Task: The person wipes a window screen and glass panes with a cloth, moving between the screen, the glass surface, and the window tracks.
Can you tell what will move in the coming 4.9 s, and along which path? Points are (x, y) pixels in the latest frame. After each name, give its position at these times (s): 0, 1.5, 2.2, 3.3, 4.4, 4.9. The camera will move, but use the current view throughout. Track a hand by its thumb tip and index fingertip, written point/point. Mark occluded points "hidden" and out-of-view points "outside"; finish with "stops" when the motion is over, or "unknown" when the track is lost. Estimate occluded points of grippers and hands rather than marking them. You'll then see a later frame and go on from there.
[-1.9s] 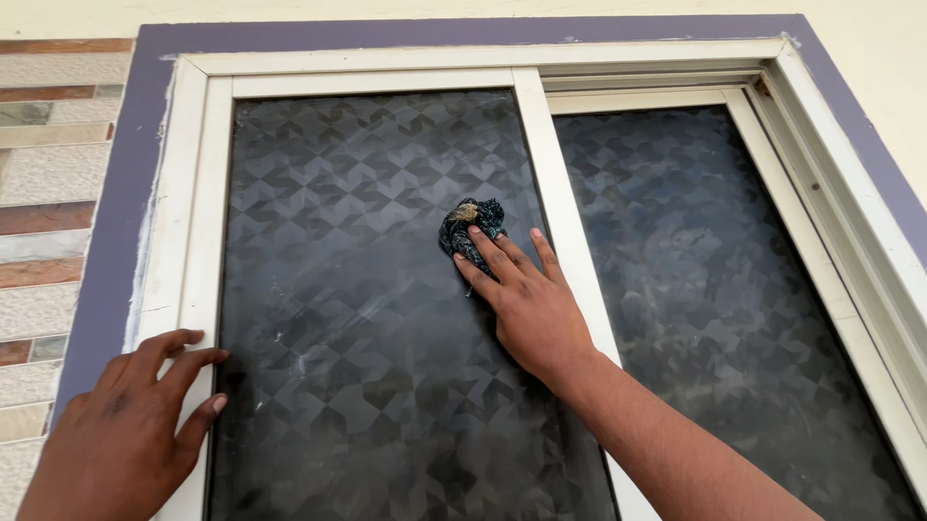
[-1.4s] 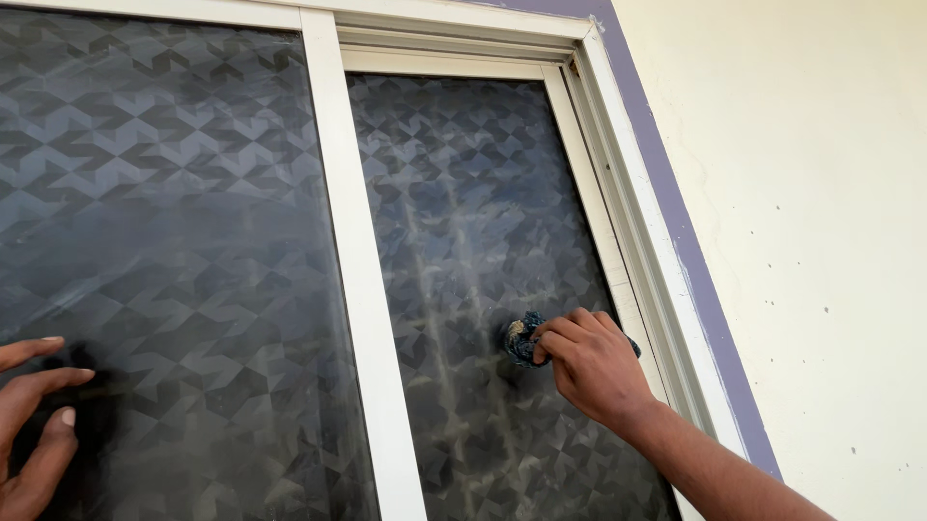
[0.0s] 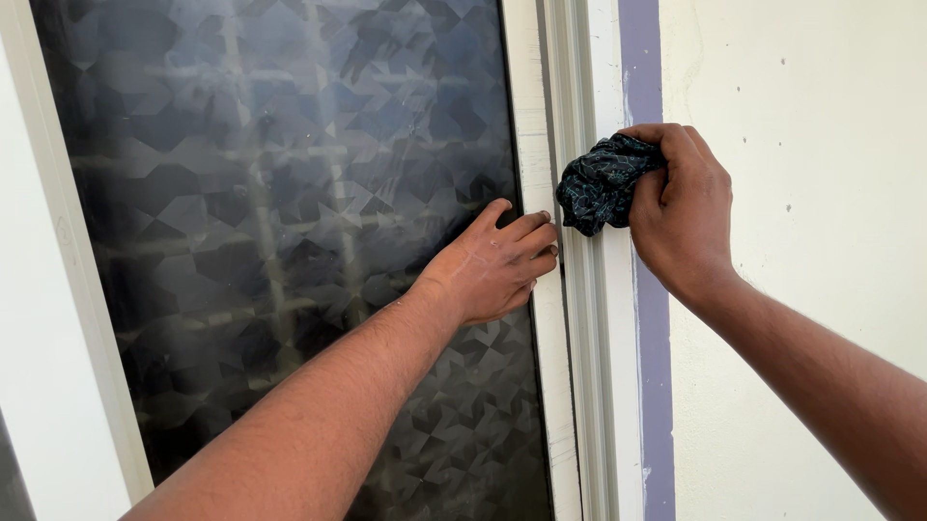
dark patterned cloth: (604, 184) (641, 177) (427, 103) outside outside outside
sliding window pane with dark patterned glass: (319, 275) (387, 232) (259, 177) (245, 99) stops
left hand: (532, 287)/(544, 256) (543, 282)/(551, 258) (409, 285)/(404, 267) (311, 34)/(317, 2) outside outside
right hand: (664, 169)/(633, 147) (690, 159)/(654, 153) (456, 123)/(438, 78) outside outside outside

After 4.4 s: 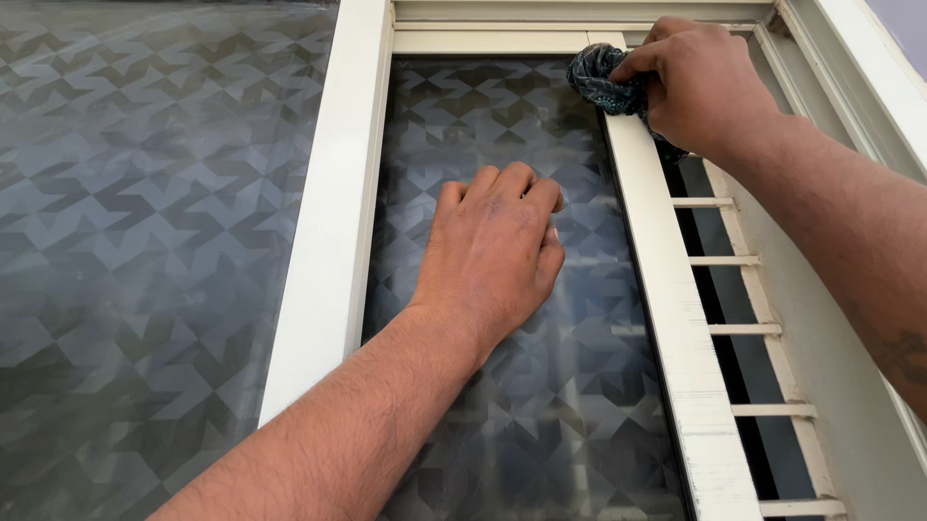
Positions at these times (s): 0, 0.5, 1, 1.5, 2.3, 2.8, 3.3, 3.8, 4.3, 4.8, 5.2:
dark patterned cloth: (611, 81) (656, 261) outside outside (911, 303) (865, 209) (811, 111) (790, 112) (873, 306) (922, 391) outside
left hand: (547, 232)/(546, 213) (558, 290)/(574, 236) outside/(719, 503) outside (782, 324)/(797, 242) (750, 248)/(747, 203) (758, 261)/(742, 210) (761, 266)/(751, 215) (772, 273)/(778, 234) (807, 473)/(820, 434) (807, 496)/(830, 466)
right hand: (655, 87)/(621, 77) (721, 261)/(683, 266) outside outside outside/(902, 323) outside/(860, 235) (872, 143)/(806, 133) (845, 124)/(793, 134) outside/(903, 338) outside outside

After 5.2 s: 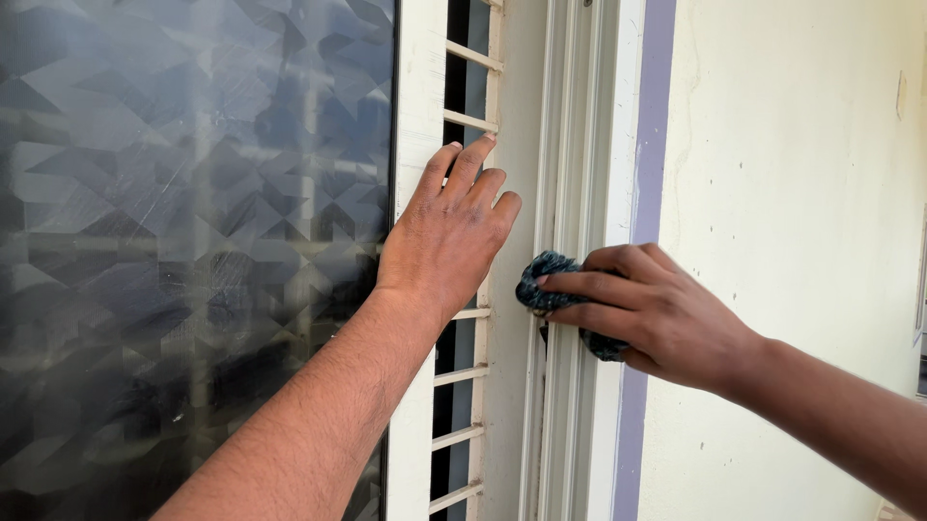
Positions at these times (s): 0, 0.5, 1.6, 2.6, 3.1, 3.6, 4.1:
dark patterned cloth: (556, 289) (531, 390) outside outside outside outside outside
left hand: (464, 228)/(483, 208) (475, 240)/(497, 222) (454, 432)/(477, 419) outside outside outside outside
right hand: (587, 327)/(555, 309) (565, 419)/(544, 406) outside outside outside outside outside

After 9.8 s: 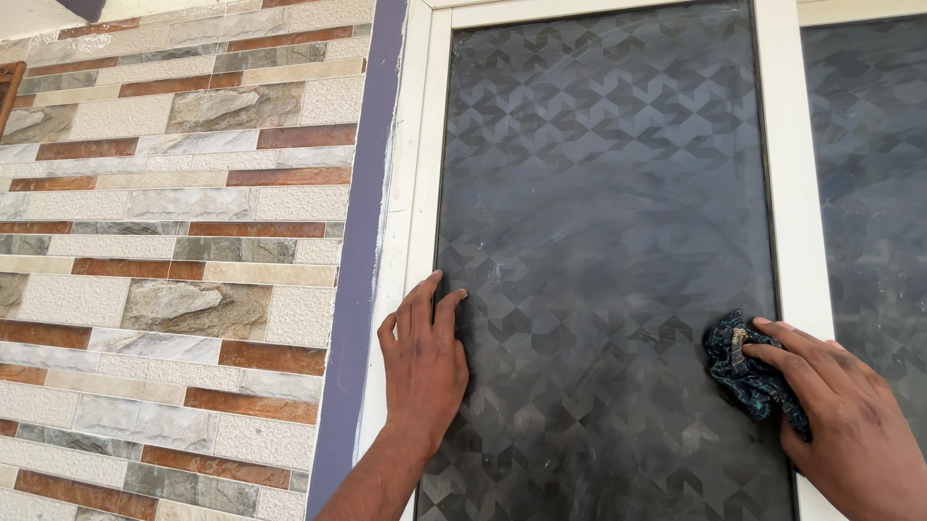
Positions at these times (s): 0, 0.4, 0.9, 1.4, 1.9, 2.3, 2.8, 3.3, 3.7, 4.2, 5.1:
dark patterned cloth: (749, 368) (744, 366) (580, 371) (552, 193) (593, 47) (459, 46) (451, 189) (481, 366) outside outside outside
left hand: (446, 343)/(455, 292) (450, 327)/(463, 278) (491, 265)/(498, 230) (455, 221)/(454, 197) (455, 139)/(451, 126) (443, 126)/(430, 101) (444, 212)/(438, 183) (423, 490)/(396, 414) outside outside outside
right hand: (789, 413)/(753, 348) (775, 411)/(749, 347) (612, 379)/(595, 351) (593, 224)/(563, 173) (585, 78)/(596, 39) (468, 69)/(461, 36) (468, 240)/(448, 221) (503, 404)/(473, 375) outside outside outside

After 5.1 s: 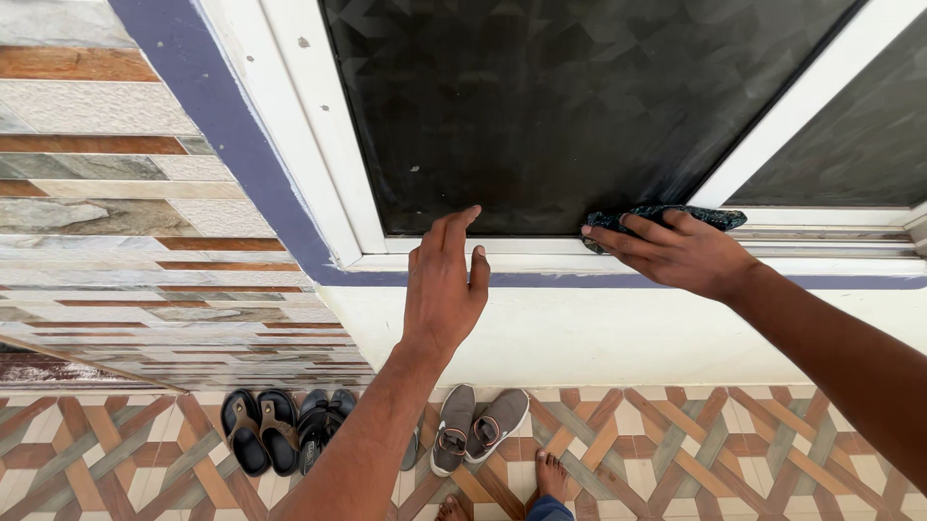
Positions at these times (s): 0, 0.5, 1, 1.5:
dark patterned cloth: (652, 224) outside (680, 201) (502, 251)
left hand: (476, 253)/(472, 210) (556, 187)/(563, 142) (507, 249)/(504, 211) (434, 281)/(419, 253)
right hand: (639, 256)/(610, 245) outside (655, 218)/(677, 189) (484, 262)/(502, 238)

